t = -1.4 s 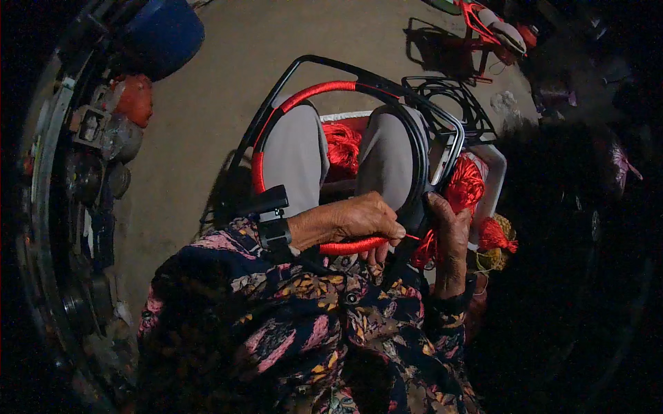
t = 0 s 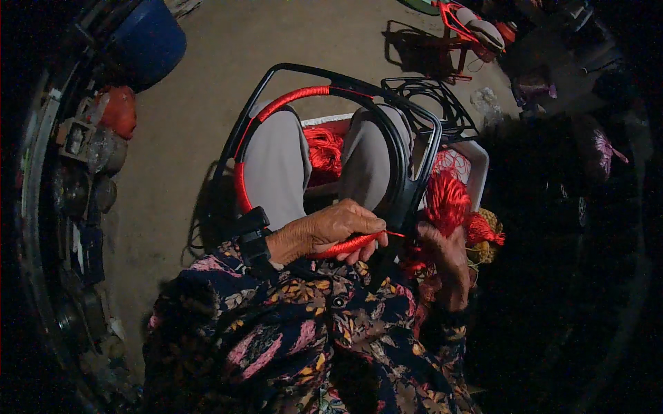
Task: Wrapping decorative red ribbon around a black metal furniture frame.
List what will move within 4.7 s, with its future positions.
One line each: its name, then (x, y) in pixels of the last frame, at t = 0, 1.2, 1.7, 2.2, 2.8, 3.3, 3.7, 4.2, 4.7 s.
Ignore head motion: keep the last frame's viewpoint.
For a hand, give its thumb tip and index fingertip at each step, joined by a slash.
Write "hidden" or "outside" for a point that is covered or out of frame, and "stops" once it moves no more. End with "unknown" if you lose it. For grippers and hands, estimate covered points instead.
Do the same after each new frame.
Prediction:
black frame with ribbon-wrapped ring: (325, 169) (326, 168) (321, 168) (323, 168) (311, 164) (289, 169) (290, 170) (301, 171) (335, 129)
skein of red ribbon: (443, 215) (433, 233) (433, 233) (469, 220) (464, 169) (457, 214) (459, 222) (492, 204) (366, 168)
left hand: (383, 223)/(381, 244) (367, 238)/(357, 250) (370, 219)/(365, 240) (389, 217)/(379, 234) (372, 190)/(368, 246) (357, 206)/(361, 231) (363, 226)/(364, 233) (371, 225)/(365, 237) (388, 244)/(394, 232)
right hand: (419, 229)/(430, 217) (419, 257)/(420, 242) (415, 254)/(416, 240) (446, 239)/(458, 220) (445, 186)/(452, 167) (444, 238)/(440, 221) (450, 243)/(444, 226) (489, 217)/(488, 197) (398, 162)/(386, 135)

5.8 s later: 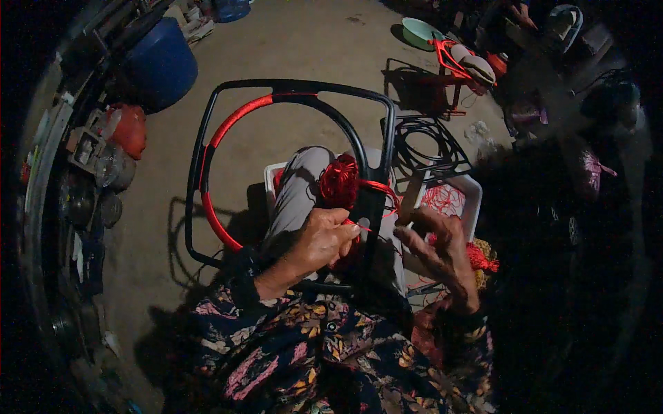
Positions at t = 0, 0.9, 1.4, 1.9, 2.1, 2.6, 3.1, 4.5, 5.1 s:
black frame with ribbon-wrapped ring: (288, 179) (313, 196) (299, 198) (297, 198) (292, 201) (288, 181) (273, 170) (285, 196) (280, 201)
skein of red ribbon: (342, 182) (353, 185) (340, 185) (342, 184) (318, 181) (332, 201) (335, 190) (310, 194) (430, 152)
left hand: (359, 226)/(349, 239) (374, 228)/(369, 238) (366, 234)/(362, 245) (368, 234)/(364, 246) (359, 233)/(358, 239) (352, 213)/(350, 218) (341, 203)/(330, 205) (323, 218)/(316, 236) (326, 203)/(322, 221)
right hand: (399, 238)/(400, 224) (241, 62)/(204, 45) (395, 174)/(390, 156) (462, 94)/(456, 90) (356, 55)/(316, 20) (368, 234)/(354, 226) (348, 248)/(337, 236) (351, 220)/(357, 179) (424, 190)/(419, 177)

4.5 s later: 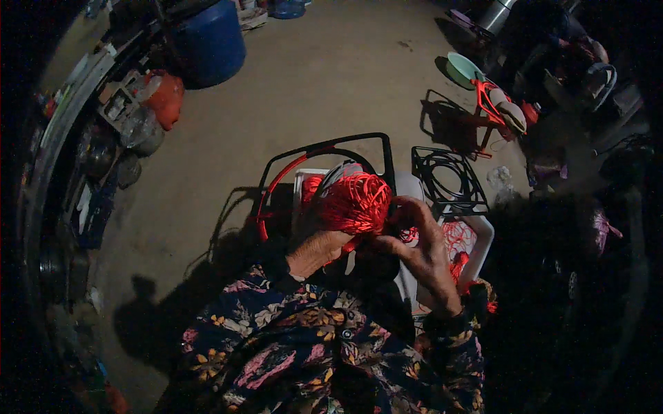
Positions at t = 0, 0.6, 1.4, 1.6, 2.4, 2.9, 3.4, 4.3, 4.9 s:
black frame with ribbon-wrapped ring: (323, 202) (316, 206) (340, 196) (343, 204) (347, 207) (349, 205) (347, 207) (359, 213) (359, 212)
skein of red ribbon: (355, 205) (469, 190) (431, 259) (446, 274) (492, 303) (611, 144) (280, 96) (481, 42) (353, 7)
left hand: (356, 230)/(345, 245) (361, 217)/(352, 233) (393, 244)/(382, 254) (394, 246)/(382, 256) (395, 245)/(391, 259) (408, 263)/(388, 262) (396, 253)/(387, 265) (403, 265)/(395, 277) (399, 277)/(392, 282)
right hand: (386, 237)/(396, 201) (454, 222)/(450, 209) (418, 273)/(421, 265) (432, 289)/(436, 283) (487, 324)/(478, 315) (476, 276)/(472, 268) (361, 183)/(364, 164) (380, 179)/(375, 159) (385, 180)/(376, 160)

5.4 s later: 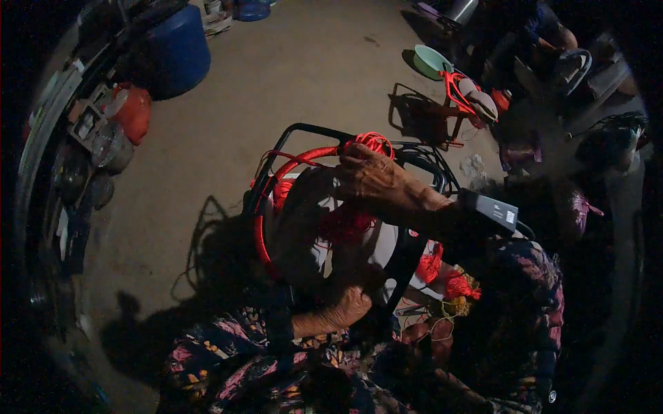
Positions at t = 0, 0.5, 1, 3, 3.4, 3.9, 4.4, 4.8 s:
black frame with ribbon-wrapped ring: (334, 219) (337, 218) (337, 216) (320, 222) (311, 222) (313, 215) (307, 224) (311, 222)
skein of red ribbon: (354, 202) (367, 221) (365, 229) (362, 265) (354, 209) (346, 218) (515, 253) (439, 255)
left hand: (363, 297)/(357, 296) (364, 288)/(370, 280) (362, 286)/(372, 270) (371, 233)/(368, 245) (362, 246)/(367, 241) (347, 263)/(357, 260) (362, 232)/(361, 252) (357, 231)/(355, 251)
right hand: (348, 186)/(331, 182) (363, 213)/(346, 206) (353, 223)/(341, 211) (370, 274)/(361, 269) (371, 236)/(364, 216) (360, 247)/(369, 219) (522, 259)/(516, 262) (445, 255)/(434, 254)

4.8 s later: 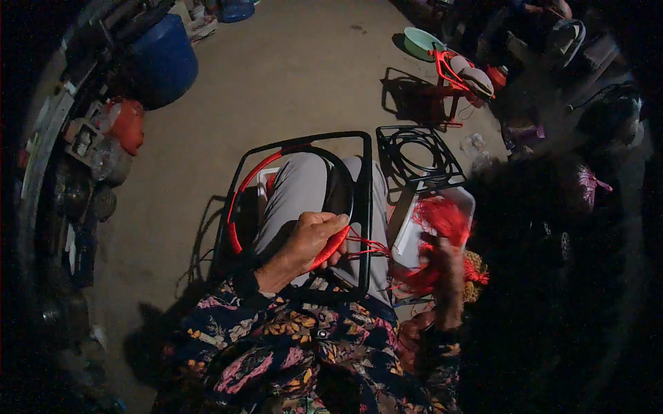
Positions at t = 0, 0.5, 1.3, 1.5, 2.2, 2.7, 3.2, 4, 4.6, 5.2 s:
black frame with ribbon-wrapped ring: (296, 210) (295, 210) (308, 215) (310, 214) (314, 206) (325, 210) (319, 204) (313, 206) (299, 199) (275, 203)
skein of red ribbon: (437, 238) (495, 250) (547, 229) (560, 205) (316, 179) (349, 212) (331, 187) (332, 184) (335, 207) (339, 194)
left hand: (344, 216)/(344, 237) (346, 216)/(349, 227) (362, 259)/(353, 269) (367, 261)/(357, 268) (357, 271)/(356, 269) (351, 283)/(344, 284) (344, 277)/(339, 278) (338, 234)/(329, 236) (308, 189)/(311, 204) (299, 200)/(300, 223)
right hand: (443, 238)/(433, 238) (476, 273)/(479, 267) (501, 250)/(507, 234) (486, 222)/(491, 200) (358, 144)/(337, 130) (360, 192)/(346, 183) (367, 151)/(353, 146) (364, 212)/(348, 191) (372, 192)/(369, 179) (334, 238)/(340, 233)

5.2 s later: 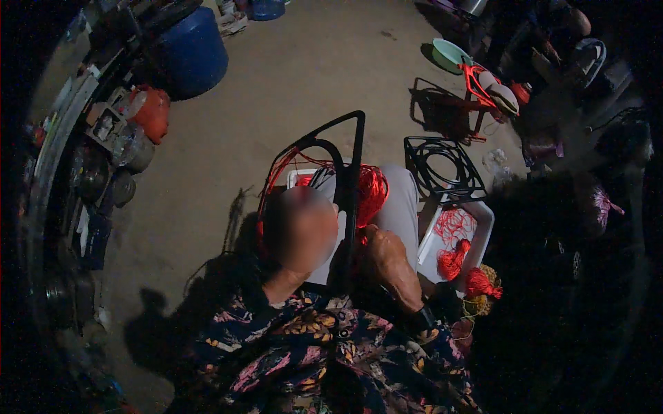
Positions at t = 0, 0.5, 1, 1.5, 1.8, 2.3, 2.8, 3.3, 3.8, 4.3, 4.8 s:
black frame with ribbon-wrapped ring: (311, 207) (302, 206) (298, 217) (305, 227) (303, 225) (307, 215) (304, 224) (304, 217) (314, 218) (325, 216) (334, 218)
skein of red ribbon: (369, 202) (353, 221) (337, 226) (338, 232) (337, 233) (331, 256) (358, 188) (377, 224) (501, 266) (413, 263) (450, 278)
left hand: (336, 206)/(333, 228) (324, 204)/(328, 222) (319, 212)/(322, 222) (324, 217)/(327, 232) (327, 223)/(331, 233) (339, 221)/(342, 229) (336, 237)/(340, 247) (350, 228)/(349, 239) (354, 226)/(349, 247) (368, 232)/(360, 255) (383, 249)/(380, 258)
right hand: (361, 244)/(367, 240) (357, 245)/(353, 245) (337, 251)/(328, 251) (359, 254)/(357, 249) (348, 262)/(324, 247) (336, 258)/(322, 248) (370, 209)/(357, 197) (381, 225)/(383, 197) (519, 261)/(516, 257) (419, 268)/(415, 255) (449, 294)/(445, 279)

